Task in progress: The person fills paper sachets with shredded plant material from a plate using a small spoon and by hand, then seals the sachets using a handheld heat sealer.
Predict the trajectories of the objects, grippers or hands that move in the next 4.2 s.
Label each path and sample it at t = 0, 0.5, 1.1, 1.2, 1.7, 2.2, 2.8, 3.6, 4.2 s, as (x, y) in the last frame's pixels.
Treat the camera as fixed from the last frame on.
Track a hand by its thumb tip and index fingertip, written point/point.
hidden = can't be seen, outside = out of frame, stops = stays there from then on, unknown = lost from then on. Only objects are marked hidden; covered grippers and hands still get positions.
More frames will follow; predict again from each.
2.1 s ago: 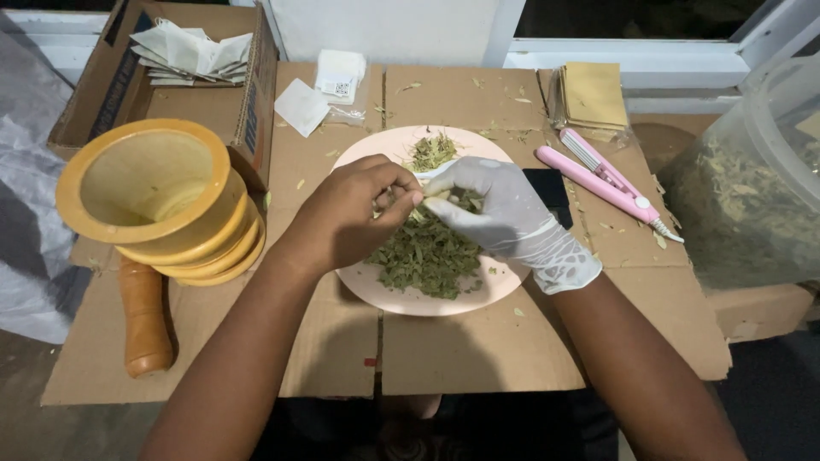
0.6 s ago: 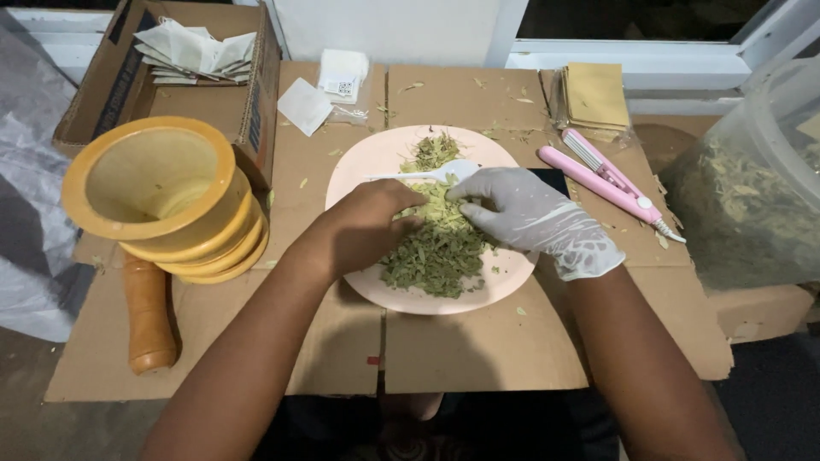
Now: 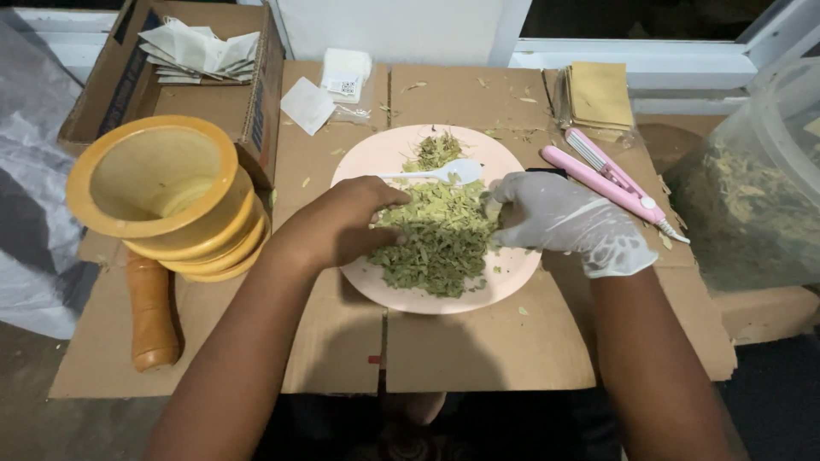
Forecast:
left hand: (397, 233)/(406, 202) (406, 218)/(412, 214) (414, 256)/(424, 208) (414, 241)/(422, 201) (407, 213)/(426, 195) (413, 198)/(426, 170) (420, 192)/(430, 162) (400, 205)/(409, 196) (386, 236)/(419, 206)
right hand: (496, 254)/(493, 224) (475, 237)/(479, 223) (452, 251)/(445, 216) (454, 239)/(445, 211) (452, 239)/(446, 223) (450, 235)/(454, 222) (433, 211)/(432, 201) (438, 171)/(438, 149) (469, 199)/(456, 182)

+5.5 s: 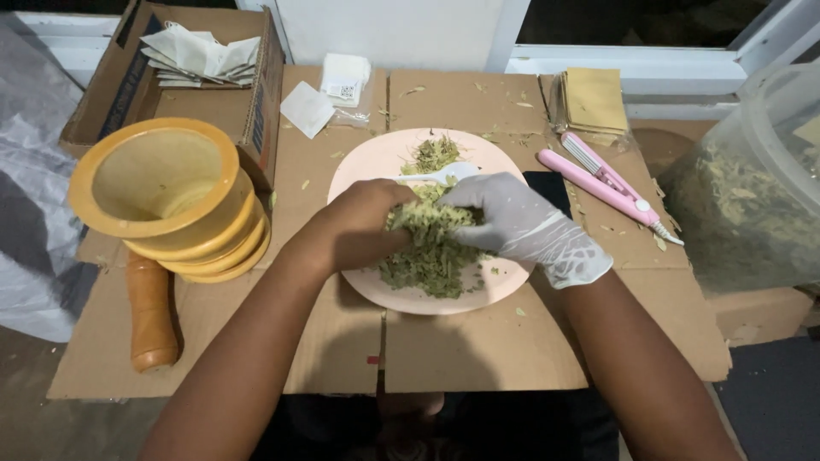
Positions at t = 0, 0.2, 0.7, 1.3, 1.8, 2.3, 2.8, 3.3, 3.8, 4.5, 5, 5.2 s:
left hand: (404, 236)/(412, 208) (406, 216)/(409, 199) (404, 235)/(389, 228) (402, 223)/(406, 220) (386, 249)/(402, 214) (385, 253)/(399, 216) (392, 251)/(403, 210) (391, 253)/(401, 206) (395, 255)/(399, 203) (403, 251)/(405, 203) (422, 263)/(421, 193) (421, 259)/(426, 192)
right hand: (450, 238)/(436, 215) (456, 224)/(444, 195) (456, 228)/(448, 212) (456, 230)/(445, 215) (492, 239)/(489, 229) (493, 251)/(484, 231) (487, 229)/(487, 213) (488, 225)/(476, 212) (488, 234)/(476, 227) (446, 157)/(456, 148) (443, 216)/(433, 204) (447, 235)/(438, 197)

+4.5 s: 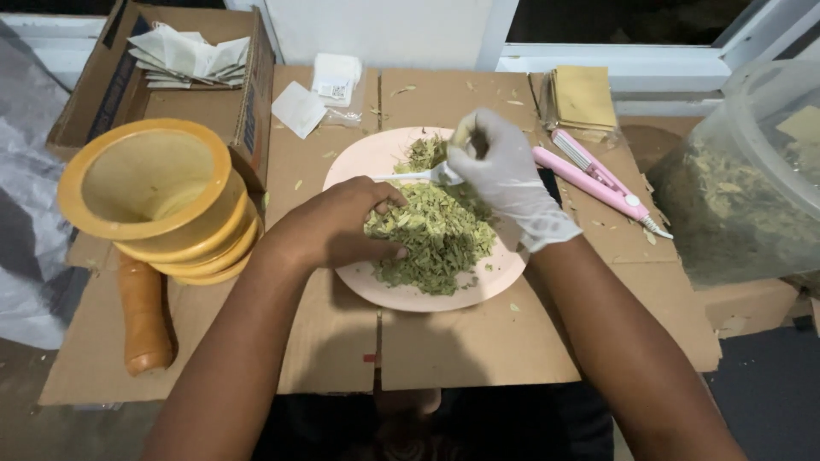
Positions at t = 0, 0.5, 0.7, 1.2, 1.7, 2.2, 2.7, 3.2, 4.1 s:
left hand: (399, 250)/(400, 203) (417, 262)/(415, 192) (416, 258)/(420, 191) (378, 253)/(394, 194) (384, 256)/(399, 208) (381, 250)/(397, 210) (381, 253)/(397, 208) (418, 225)/(418, 221) (402, 199)/(405, 190)
right hand: (440, 157)/(450, 148) (437, 215)/(428, 203) (442, 233)/(432, 196) (478, 265)/(457, 227) (451, 258)/(440, 241) (418, 270)/(418, 253) (422, 263)/(419, 251) (429, 235)/(439, 226) (418, 251)/(418, 240)

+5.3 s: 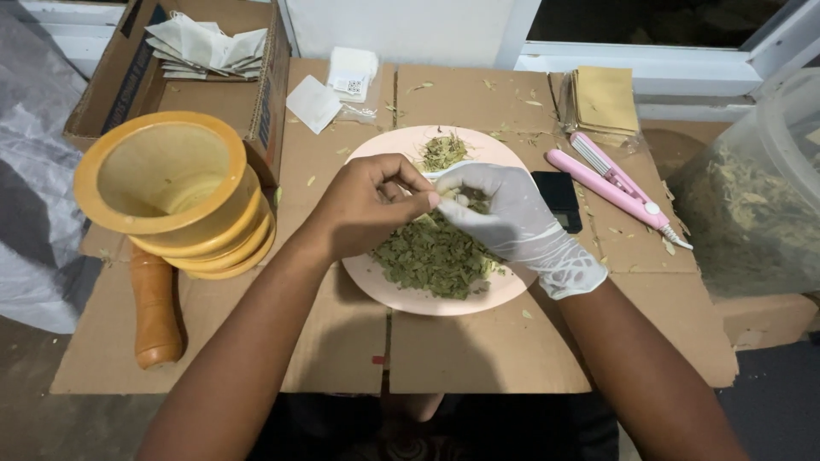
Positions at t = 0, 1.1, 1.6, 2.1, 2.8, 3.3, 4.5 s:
left hand: (431, 204)/(426, 195) (434, 212)/(439, 214) (429, 199)/(428, 200) (438, 203)/(445, 207) (430, 192)/(422, 119) (426, 196)/(425, 117) (429, 209)/(430, 210)
right hand: (428, 205)/(424, 193) (464, 186)/(455, 171) (463, 187)/(454, 172) (461, 193)/(451, 177) (461, 184)/(438, 170) (438, 192)/(432, 188) (441, 210)/(436, 200)

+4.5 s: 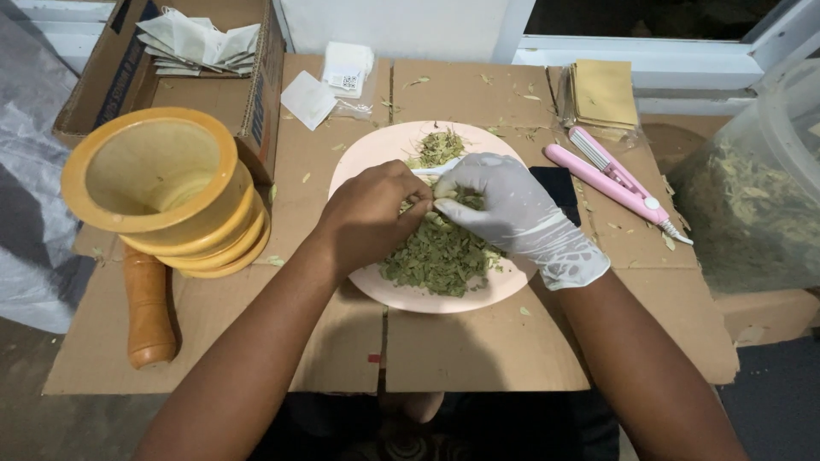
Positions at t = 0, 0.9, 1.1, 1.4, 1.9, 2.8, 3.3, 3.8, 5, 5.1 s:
left hand: (425, 204)/(426, 206) (422, 214)/(422, 208) (424, 215)/(421, 200) (427, 228)/(428, 205) (404, 265)/(414, 196) (368, 256)/(382, 203) (394, 264)/(392, 198) (401, 244)/(396, 194) (453, 264)/(435, 190) (455, 267)/(439, 196)
right hand: (437, 206)/(432, 196) (445, 148)/(453, 148) (471, 138)/(472, 133) (468, 219)/(449, 201) (498, 267)/(465, 197) (467, 199)/(420, 186) (474, 196)/(427, 180) (435, 191)/(429, 197) (475, 173)/(442, 169) (481, 185)/(449, 187)

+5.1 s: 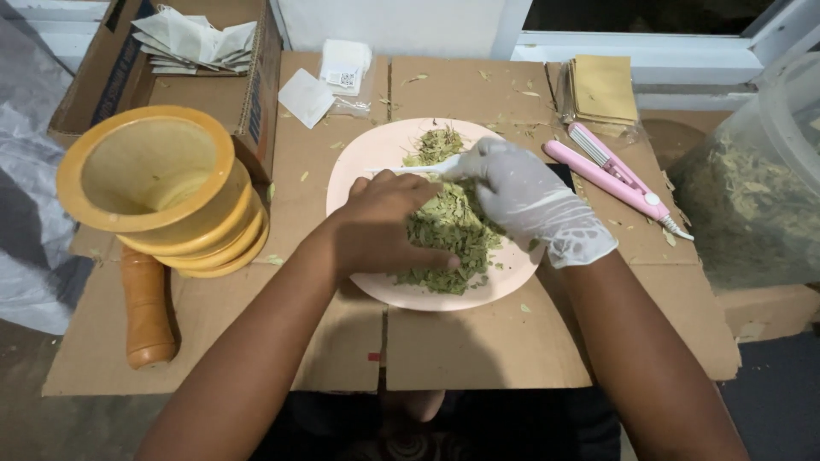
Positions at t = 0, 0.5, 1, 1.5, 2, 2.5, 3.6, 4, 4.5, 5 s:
left hand: (455, 264)/(438, 192) (409, 276)/(418, 191) (420, 282)/(432, 190) (418, 282)/(432, 191) (415, 251)/(410, 171) (361, 225)/(379, 192) (364, 245)/(381, 209) (369, 243)/(389, 208) stops
right hand: (480, 181)/(449, 183) (500, 199)/(476, 194) (482, 213)/(467, 203) (483, 181)/(475, 177) (457, 141)/(457, 123) (522, 250)/(505, 220) (456, 224)/(451, 198) (397, 260)/(389, 246) (398, 262)/(389, 255) (420, 207)/(416, 209)

